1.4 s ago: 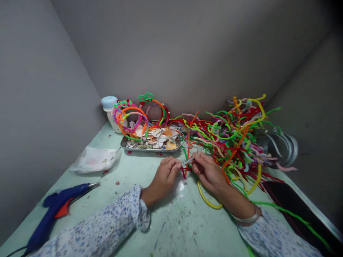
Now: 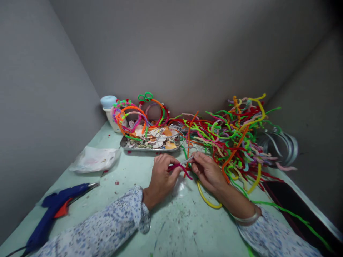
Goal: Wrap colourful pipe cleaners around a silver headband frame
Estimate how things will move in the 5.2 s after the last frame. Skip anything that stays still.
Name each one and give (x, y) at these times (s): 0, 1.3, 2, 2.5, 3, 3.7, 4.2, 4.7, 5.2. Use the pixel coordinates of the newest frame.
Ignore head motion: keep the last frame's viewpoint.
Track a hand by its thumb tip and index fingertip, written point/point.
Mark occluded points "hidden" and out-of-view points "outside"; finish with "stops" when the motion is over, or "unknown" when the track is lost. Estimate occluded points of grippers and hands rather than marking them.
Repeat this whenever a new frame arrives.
magenta pipe cleaner: (181, 167) (180, 165) (179, 162) (179, 161) (178, 159) (177, 159) (178, 162) (178, 159) (178, 158)

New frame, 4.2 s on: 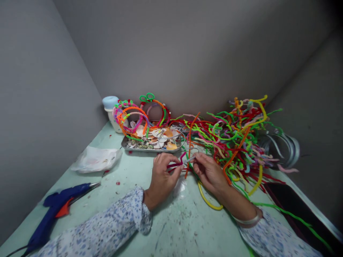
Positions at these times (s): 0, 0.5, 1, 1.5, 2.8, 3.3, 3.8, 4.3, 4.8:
magenta pipe cleaner: (180, 163) (179, 160) (179, 159) (180, 159) (181, 163) (181, 163) (181, 166) (183, 167) (185, 168)

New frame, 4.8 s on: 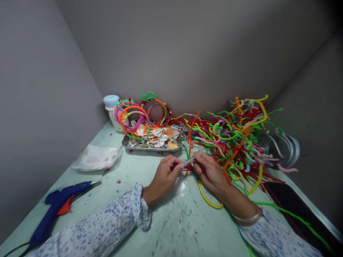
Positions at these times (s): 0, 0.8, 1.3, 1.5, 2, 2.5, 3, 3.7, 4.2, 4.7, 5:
magenta pipe cleaner: (185, 167) (186, 169) (182, 166) (181, 165) (182, 166) (181, 166) (180, 164) (181, 161) stops

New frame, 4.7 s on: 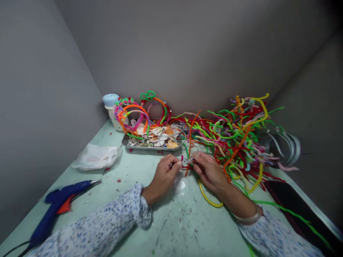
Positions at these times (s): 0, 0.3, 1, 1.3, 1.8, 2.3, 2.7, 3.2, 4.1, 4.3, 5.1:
magenta pipe cleaner: (182, 158) (181, 158) (181, 159) (181, 159) (181, 160) (181, 162) (179, 163) (182, 166) (184, 167) (184, 167) (180, 166)
left hand: (181, 162)/(179, 169) (179, 160)/(181, 162) (183, 164)/(182, 162) (183, 164)/(182, 162) (183, 164)/(183, 162) (183, 163)/(183, 164) (182, 163)/(182, 163) (182, 163)/(183, 166) stops

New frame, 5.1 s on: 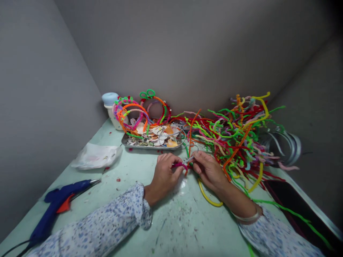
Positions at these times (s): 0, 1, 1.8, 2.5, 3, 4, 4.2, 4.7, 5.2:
left hand: (181, 165)/(182, 167) (182, 163)/(181, 166) (183, 164)/(180, 166) (184, 164)/(179, 168) (183, 162)/(180, 167) (183, 160)/(181, 168) (180, 159)/(179, 159) (184, 163)/(183, 162) (184, 162)/(183, 161)

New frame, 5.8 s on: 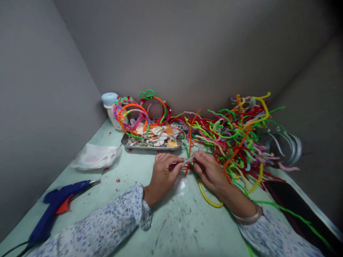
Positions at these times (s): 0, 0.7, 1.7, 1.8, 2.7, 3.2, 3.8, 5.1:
left hand: (184, 163)/(184, 163) (183, 163)/(182, 163) (182, 164)/(183, 168) (182, 163)/(183, 168) (182, 162)/(183, 171) (182, 166)/(183, 166) stops

